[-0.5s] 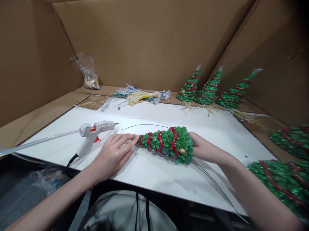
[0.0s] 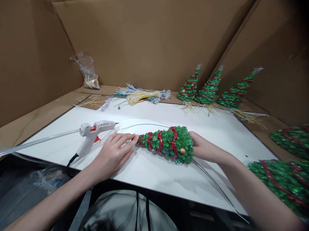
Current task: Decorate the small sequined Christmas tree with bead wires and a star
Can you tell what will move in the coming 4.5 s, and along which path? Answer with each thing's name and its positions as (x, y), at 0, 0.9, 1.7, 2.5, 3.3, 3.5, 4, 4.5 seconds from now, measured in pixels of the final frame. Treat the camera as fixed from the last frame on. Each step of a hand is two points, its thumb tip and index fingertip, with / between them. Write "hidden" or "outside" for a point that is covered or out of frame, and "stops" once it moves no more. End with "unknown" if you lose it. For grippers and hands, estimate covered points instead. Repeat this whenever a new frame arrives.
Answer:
left hand: (130, 149)/(140, 140) (131, 149)/(140, 140) (136, 141)/(137, 144) (138, 140)/(137, 144) (140, 138)/(142, 145) (139, 140)/(143, 144) (133, 139)/(144, 143) (133, 140)/(138, 146)
right hand: (173, 153)/(165, 146) (173, 152)/(168, 146) (176, 152)/(173, 149) (176, 149)/(175, 149) (175, 148)/(176, 147) (174, 149)/(176, 148) (175, 151)/(182, 151) (175, 146)/(182, 149)

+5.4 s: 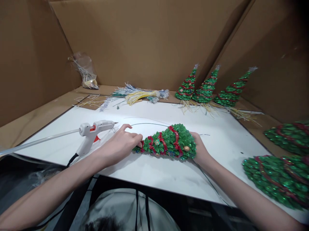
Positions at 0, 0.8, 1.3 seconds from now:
left hand: (128, 139)/(136, 147) (135, 141)/(139, 147) (132, 141)/(137, 147)

